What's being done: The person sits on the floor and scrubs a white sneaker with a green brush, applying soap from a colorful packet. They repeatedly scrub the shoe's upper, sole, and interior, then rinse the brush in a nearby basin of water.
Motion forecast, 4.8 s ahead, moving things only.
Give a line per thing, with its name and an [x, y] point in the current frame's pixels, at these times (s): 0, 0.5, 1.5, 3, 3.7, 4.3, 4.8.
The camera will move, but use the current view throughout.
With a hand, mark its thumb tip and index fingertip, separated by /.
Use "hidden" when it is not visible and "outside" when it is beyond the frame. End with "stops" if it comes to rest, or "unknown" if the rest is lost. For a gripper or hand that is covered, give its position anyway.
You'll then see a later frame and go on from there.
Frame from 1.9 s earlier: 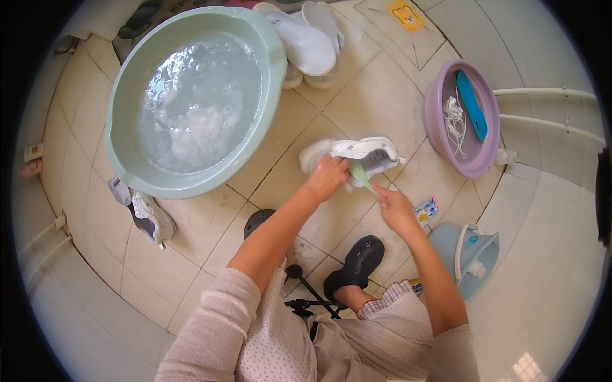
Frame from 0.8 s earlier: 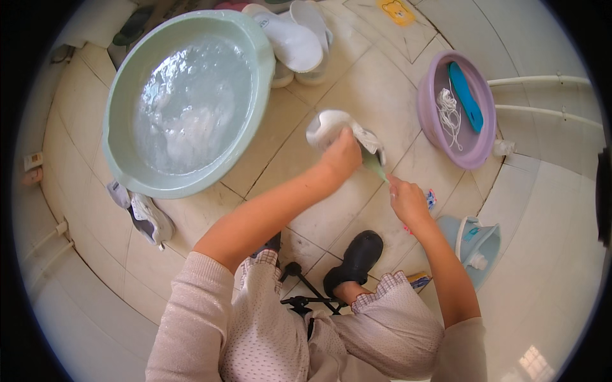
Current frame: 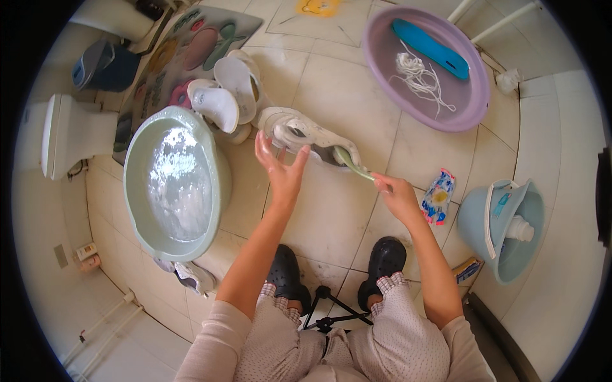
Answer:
white sneaker: [308, 139] [335, 132] [350, 143] [370, 153] [375, 149] [356, 141] [327, 167]
green scrub brush: [356, 167] [357, 170] [355, 183] [370, 194] [380, 185] [375, 194] [382, 193]
left hand: [312, 150]/[275, 133] [331, 140]/[321, 146] [340, 151]/[340, 162] [342, 176]/[338, 158] [350, 182]/[344, 161] [345, 178]/[344, 176] [346, 193]/[352, 195]
right hand: [380, 182]/[377, 175] [378, 191]/[374, 182] [370, 200]/[362, 182] [388, 211]/[383, 206] [392, 211]/[391, 207] [400, 225]/[392, 207] [396, 235]/[395, 211]

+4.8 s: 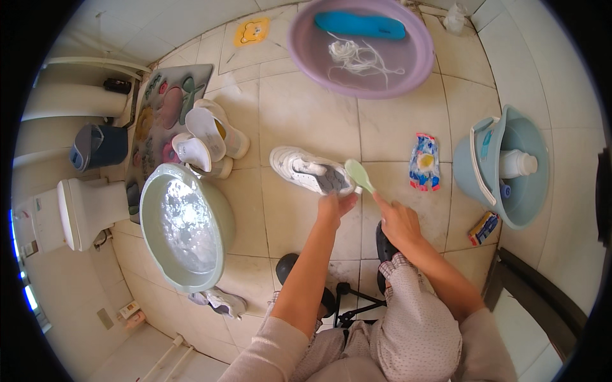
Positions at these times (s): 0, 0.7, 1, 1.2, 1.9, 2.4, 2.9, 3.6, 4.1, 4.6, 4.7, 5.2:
white sneaker: [311, 172] [310, 181] [312, 183] [315, 182] [316, 184] [307, 183] [304, 182] [294, 202] [242, 244] [292, 251] [293, 244] [271, 243]
green scrub brush: [362, 179] [355, 186] [353, 173] [358, 178] [364, 173] [349, 183] [342, 191] [345, 214] [328, 296] [333, 277] [291, 272] [298, 256]
left hand: [335, 190]/[343, 190] [334, 166]/[348, 171] [326, 166]/[346, 170] [333, 164]/[351, 172] [331, 170]/[336, 179] [300, 200]/[315, 199] [294, 197]/[299, 191] [265, 214]/[286, 187] [232, 261]/[248, 223] [242, 245]/[272, 220] [243, 237]/[277, 216] [214, 238]/[239, 216]
right hand: [390, 215]/[381, 192] [382, 224]/[374, 201] [379, 209]/[370, 186] [384, 207]/[373, 187] [387, 198]/[380, 186] [375, 205]/[369, 195] [370, 209]/[366, 198] [405, 230]/[384, 216] [421, 305]/[389, 312] [407, 293]/[367, 297] [380, 287]/[333, 290] [374, 270]/[319, 273]

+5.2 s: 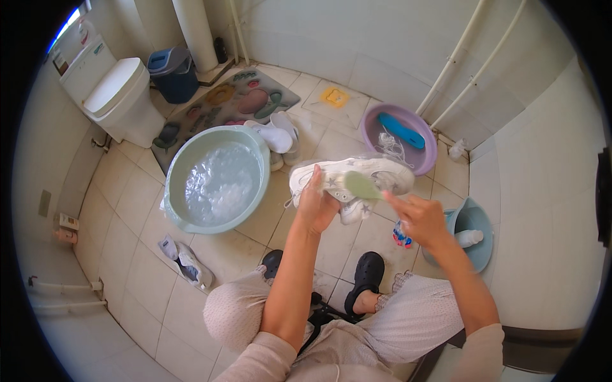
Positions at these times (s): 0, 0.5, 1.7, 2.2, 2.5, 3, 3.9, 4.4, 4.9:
white sneaker: [350, 183] [347, 184] [335, 183] [334, 176] [346, 180] [338, 195] [334, 219] stops
green scrub brush: [368, 189] [352, 195] [382, 190] [389, 183] [380, 181] [375, 198] [339, 207] [357, 215] [365, 216]
left hand: [319, 165]/[340, 163] [329, 172]/[349, 171] [331, 174]/[330, 171] [324, 171]/[332, 166] [338, 174]/[346, 169] [333, 189]/[340, 188] [324, 213]/[325, 212] [321, 213]/[320, 214] [321, 217]/[318, 214]
right hand: [397, 212]/[382, 193] [396, 214]/[380, 195] [412, 213]/[404, 198] [409, 207]/[401, 191] [407, 206]/[400, 191] [392, 219]/[387, 202] [361, 228]/[355, 210] [374, 233]/[368, 216] [381, 234]/[376, 219]

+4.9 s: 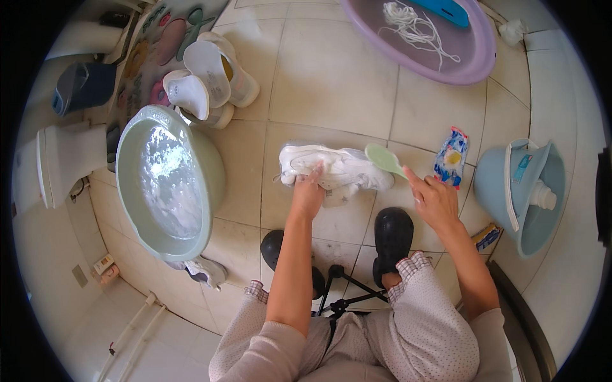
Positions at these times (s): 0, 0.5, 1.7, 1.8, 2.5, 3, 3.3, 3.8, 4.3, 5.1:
white sneaker: [335, 168] [323, 164] [331, 163] [331, 164] [333, 163] [331, 160] [335, 167] [334, 163] [329, 161] [333, 165]
green scrub brush: [389, 162] [351, 178] [341, 171] [336, 169] [348, 181] [319, 162] [342, 184] [324, 172] [323, 182] [338, 183]
left hand: [320, 170]/[317, 160] [289, 160]/[302, 153] [296, 153]/[309, 148] [298, 154]/[311, 148] [301, 155]/[309, 155] [301, 155]/[314, 152] [299, 156]/[312, 151] [298, 152]/[315, 148] [291, 148]/[308, 144] [296, 151]/[311, 150]
right hand: [417, 191]/[408, 169] [383, 201]/[371, 181] [369, 194]/[348, 175] [365, 192]/[344, 173] [371, 206]/[352, 186] [355, 194]/[334, 174] [366, 212]/[348, 191] [359, 202]/[338, 184] [357, 210]/[336, 191] [363, 209]/[346, 190]

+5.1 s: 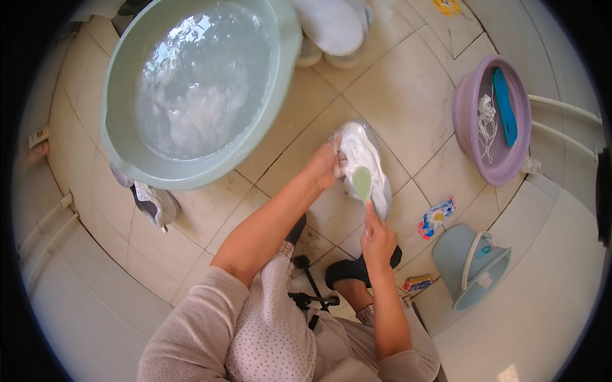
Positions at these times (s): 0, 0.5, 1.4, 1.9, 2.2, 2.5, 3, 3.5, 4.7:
white sneaker: [363, 168] [366, 169] [361, 169] [363, 173] [364, 179] [363, 178] [365, 180] [367, 169] [364, 152]
green scrub brush: [363, 187] [373, 180] [372, 160] [373, 134] [385, 180] [374, 146] [378, 166] [373, 135] [404, 191]
left hand: [339, 133]/[350, 141] [344, 134]/[355, 143] [346, 136]/[354, 145] [346, 136]/[357, 142] [349, 138]/[360, 145] [348, 138]/[358, 147] [349, 139]/[359, 144] [367, 160]/[365, 163] [364, 145]/[372, 149]
right hand: [371, 220]/[370, 198] [377, 215]/[379, 192] [383, 198]/[381, 174] [382, 181]/[381, 154] [389, 216]/[390, 191] [388, 189]/[384, 164] [386, 208]/[387, 182] [386, 179]/[382, 154] [403, 226]/[409, 202]

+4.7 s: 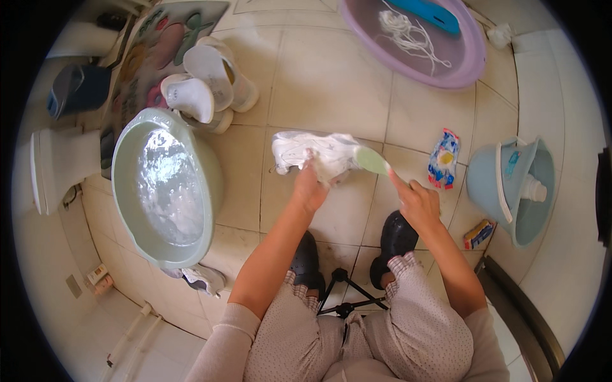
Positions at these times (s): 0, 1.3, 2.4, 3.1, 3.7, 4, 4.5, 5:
white sneaker: [318, 157] [319, 177] [309, 172] [311, 175] [314, 177] [310, 170] [290, 163] [308, 155]
green scrub brush: [376, 163] [362, 167] [371, 178] [358, 167] [373, 177] [376, 181] [366, 166] [387, 155]
left hand: [310, 152]/[326, 148] [306, 171]/[309, 169] [297, 188]/[296, 166] [297, 170]/[295, 163] [340, 176]/[331, 175] [325, 157]/[324, 171] [320, 162]/[316, 172] [323, 155]/[322, 162]
right hand: [401, 195]/[386, 170] [384, 198]/[374, 177] [394, 197]/[386, 181] [385, 192]/[374, 175] [391, 202]/[385, 184] [396, 210]/[392, 188] [393, 199]/[386, 172] [411, 196]/[407, 169]

